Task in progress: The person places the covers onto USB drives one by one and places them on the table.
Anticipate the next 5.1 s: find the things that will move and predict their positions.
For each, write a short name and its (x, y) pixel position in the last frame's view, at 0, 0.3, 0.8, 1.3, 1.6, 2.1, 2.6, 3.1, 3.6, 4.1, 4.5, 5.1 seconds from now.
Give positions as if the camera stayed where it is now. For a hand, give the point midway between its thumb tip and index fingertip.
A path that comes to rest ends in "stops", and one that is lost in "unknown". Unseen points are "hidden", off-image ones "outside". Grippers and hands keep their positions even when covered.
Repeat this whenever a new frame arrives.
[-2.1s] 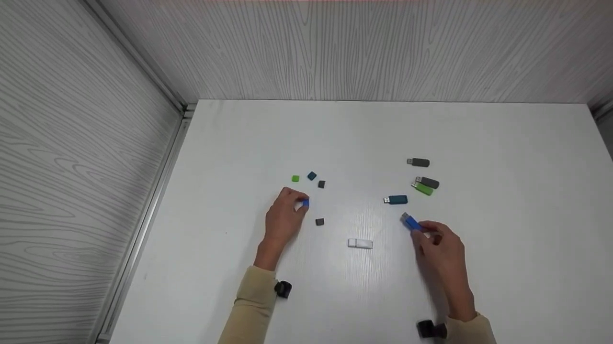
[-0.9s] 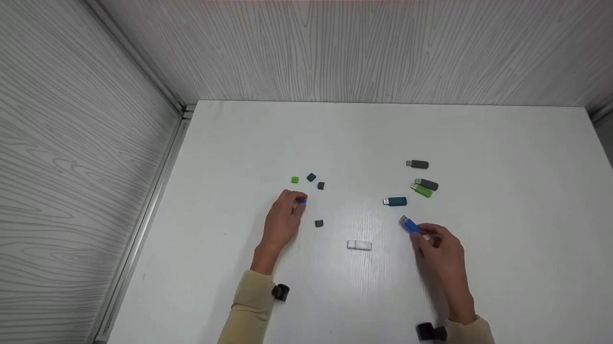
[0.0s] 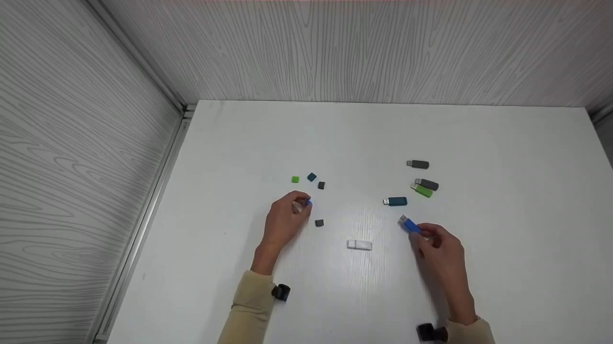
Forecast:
blue USB drive: (409, 225) (408, 226) (405, 228) (402, 227) (401, 228) (397, 230) (394, 231) (389, 230) (387, 231) (385, 231) stops
blue USB cap: (307, 202) (309, 203) (309, 204) (311, 206) (313, 207) (322, 211) (330, 216) (334, 218) (336, 219) (338, 221) stops
left hand: (307, 198) (307, 199) (307, 201) (308, 202) (310, 202) (319, 206) (328, 211) (330, 214) (332, 215) (336, 217) stops
right hand: (412, 226) (410, 227) (409, 228) (405, 228) (404, 228) (400, 229) (396, 229) (393, 230) (390, 230) (389, 230) stops

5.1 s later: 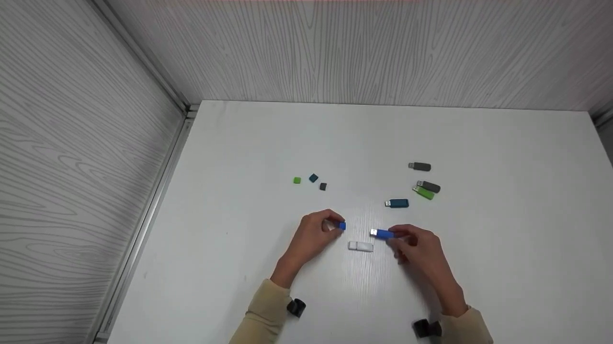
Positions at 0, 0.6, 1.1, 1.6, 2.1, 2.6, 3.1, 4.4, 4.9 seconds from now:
blue USB drive: (382, 234) (380, 233) (377, 233) (377, 233) (373, 233) (370, 231) stops
right hand: (386, 231) (383, 231) (381, 231) (379, 231) (376, 230) (374, 229) stops

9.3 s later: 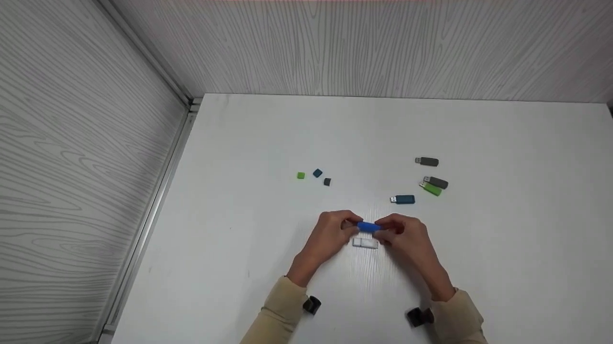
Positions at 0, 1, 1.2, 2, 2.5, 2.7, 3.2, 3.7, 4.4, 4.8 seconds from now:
left hand: (356, 221) (354, 220) (354, 222) (354, 221) (353, 221) (353, 221) (353, 221) (348, 217) (338, 215) (335, 215)

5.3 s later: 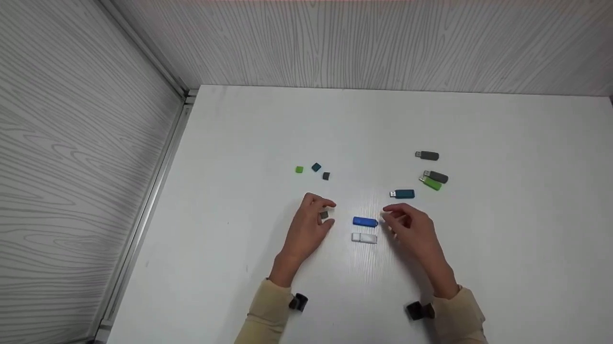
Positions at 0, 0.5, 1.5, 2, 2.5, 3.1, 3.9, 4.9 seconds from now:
right hand: (380, 209) (390, 206) (402, 200) (403, 198) (405, 196) (404, 194) (407, 192) (420, 183)

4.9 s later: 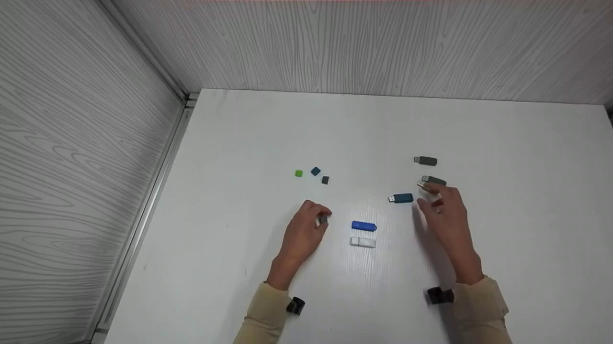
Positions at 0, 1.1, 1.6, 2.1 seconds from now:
right hand: (419, 188) (444, 177) stops

